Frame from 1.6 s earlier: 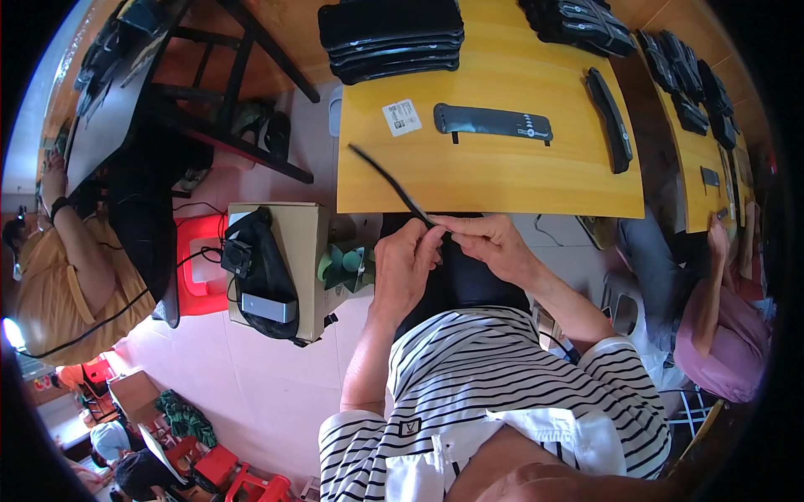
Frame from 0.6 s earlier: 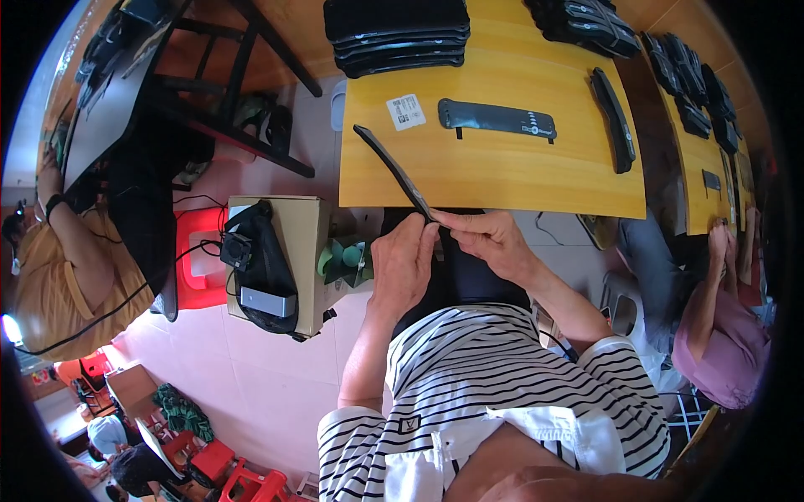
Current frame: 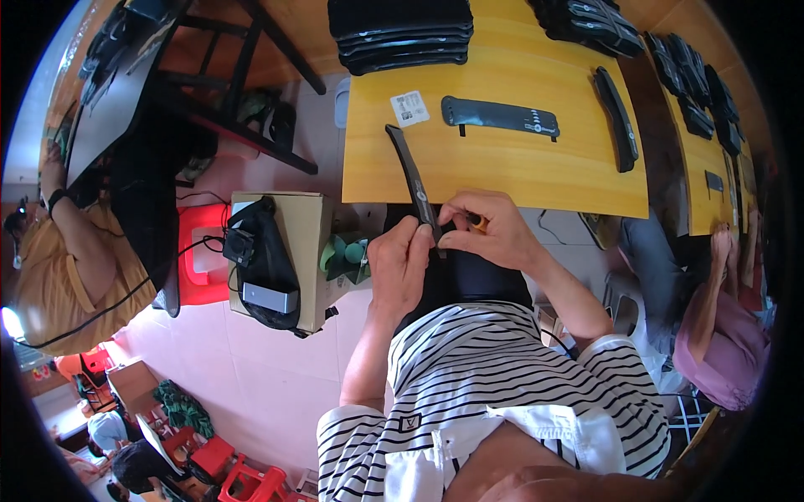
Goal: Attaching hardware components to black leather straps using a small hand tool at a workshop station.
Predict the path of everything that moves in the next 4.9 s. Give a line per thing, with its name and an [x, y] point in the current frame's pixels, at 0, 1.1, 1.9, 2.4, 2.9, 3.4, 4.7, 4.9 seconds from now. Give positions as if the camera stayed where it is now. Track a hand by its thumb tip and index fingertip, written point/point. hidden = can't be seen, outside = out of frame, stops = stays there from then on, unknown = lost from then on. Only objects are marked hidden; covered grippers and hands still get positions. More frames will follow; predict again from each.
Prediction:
stack of black straps: [416, 187] [445, 208] [475, 209] [483, 220] [372, 206] [375, 145] stops
black strap with white logo: hidden hidden hidden [534, 167] [684, 121] [647, 157] [502, 181] [503, 161]
orange-handled awl: [472, 220] [443, 221] [526, 205] [564, 199] [691, 152] [693, 179] [579, 202] [585, 175]
left hand: [425, 227]/[420, 247] [426, 265]/[424, 286] [433, 260]/[431, 288] [409, 253]/[406, 293] [315, 273]/[336, 300] [357, 195]/[391, 219] [456, 167]/[468, 162] [452, 150]/[455, 146]
right hand: [444, 236]/[443, 219] [444, 256]/[460, 264] [454, 268]/[466, 271] [585, 139]/[588, 161] [714, 134]/[709, 153] [702, 171]/[692, 190] [557, 195]/[551, 196] [561, 171]/[559, 173]

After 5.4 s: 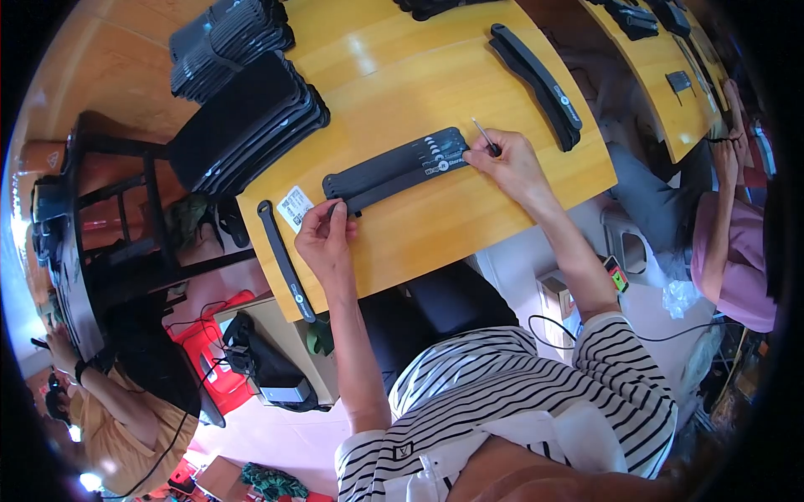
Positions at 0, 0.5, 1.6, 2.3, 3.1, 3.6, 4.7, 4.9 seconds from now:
stack of black straps: [283, 260] [283, 260] [283, 260] [283, 260] [283, 260] [283, 260] [321, 289] [322, 303]
orange-handled awl: [492, 147] [490, 148] [487, 146] [486, 144] [438, 101] [439, 98] [413, 321] [413, 323]
left hand: [341, 203]/[340, 199] [342, 200]/[340, 199] [342, 197]/[337, 199] [342, 195]/[333, 198] [403, 177]/[360, 145] [385, 189]/[332, 167] [356, 310]/[356, 297] [352, 318]/[360, 298]
right hand: [468, 156]/[476, 159] [468, 154]/[478, 159] [467, 153]/[480, 158] [464, 151]/[477, 156] [431, 111]/[440, 100] [437, 108]/[444, 99] [382, 319]/[378, 306] [389, 313]/[383, 308]

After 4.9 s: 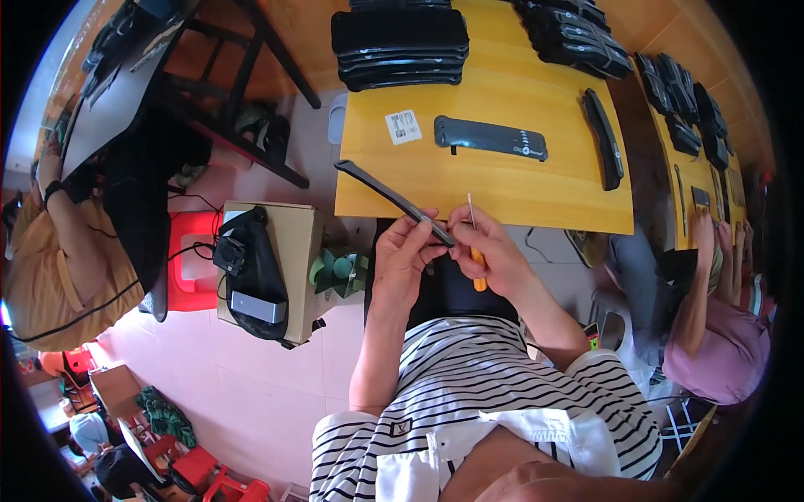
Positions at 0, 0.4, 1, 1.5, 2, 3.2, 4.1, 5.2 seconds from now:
stack of black straps: [396, 200] [378, 202] [370, 204] [357, 222] [355, 234] [369, 212] [388, 199] [419, 184]
orange-handled awl: [476, 247] [466, 248] [459, 242] [450, 235] [449, 232] hidden [460, 238] [459, 234]
left hand: [422, 221]/[433, 211] [417, 218]/[420, 207] [429, 222]/[418, 206] [434, 226]/[417, 208] [426, 219]/[412, 207] [436, 223]/[430, 211] [441, 231]/[437, 228] [433, 240]/[427, 257]
right hand: [461, 228]/[454, 224] [472, 251]/[458, 220] [471, 249]/[452, 225] [468, 251]/[449, 219] [453, 245]/[441, 212] [467, 245]/[446, 223] [464, 241]/[447, 226] [457, 245]/[440, 229]

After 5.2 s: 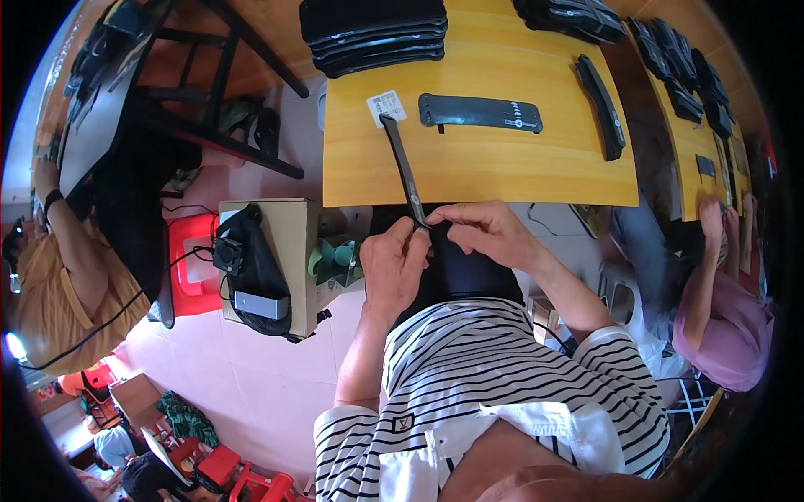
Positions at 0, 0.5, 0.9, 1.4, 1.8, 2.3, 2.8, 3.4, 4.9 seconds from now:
stack of black straps: [406, 172] [434, 212] [444, 202] [462, 201] [493, 183] [383, 162] [368, 137] stops
black strap with white logo: hidden hidden hidden hidden [543, 113] [645, 22] [592, 67] [477, 193] [484, 131]
orange-handled awl: [452, 222] hidden hidden hidden [566, 125] [659, 55] [660, 106] [561, 207] [562, 140]
left hand: [425, 231]/[420, 248] [428, 271]/[430, 293] [439, 258]/[435, 278] [446, 249]/[450, 280] [438, 233]/[445, 269] [344, 249]/[368, 270] [360, 205]/[391, 233] [436, 173]/[452, 169] [425, 124]/[421, 123]
right hand: [450, 235]/[432, 219] [438, 264]/[445, 267] [440, 248]/[446, 257] [454, 253]/[465, 256] [567, 76]/[580, 98] [669, 17]/[674, 40] [635, 90]/[626, 92] [535, 219]/[534, 201] [543, 138]/[546, 143]

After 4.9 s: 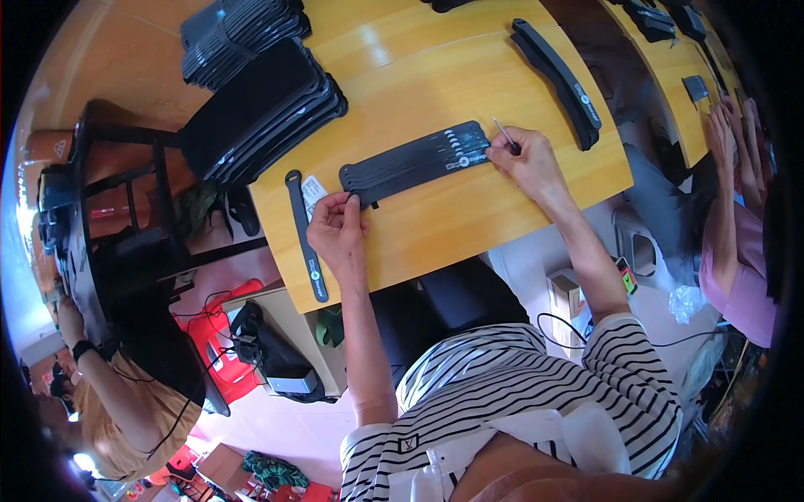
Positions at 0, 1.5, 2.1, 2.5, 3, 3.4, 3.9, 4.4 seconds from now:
stack of black straps: [304, 235] [304, 235] [304, 235] [305, 226] [324, 269] [334, 284] [325, 298] [322, 299]
orange-handled awl: [513, 146] [507, 142] [500, 132] [534, 146] [414, 288] [431, 299] [421, 308] [424, 308]
left hand: [354, 196]/[350, 196] [355, 194]/[352, 199] [352, 188]/[349, 191] [313, 240]/[293, 233] [357, 280]/[347, 270] [374, 292]/[380, 276] [357, 296]/[365, 281] [363, 299]/[366, 283]
right hand: [490, 153]/[495, 155] [490, 149]/[497, 153] [485, 143]/[493, 143] [508, 148]/[510, 151] [406, 298]/[407, 290] [405, 287]/[401, 282] [428, 308]/[400, 287] [429, 311]/[398, 290]

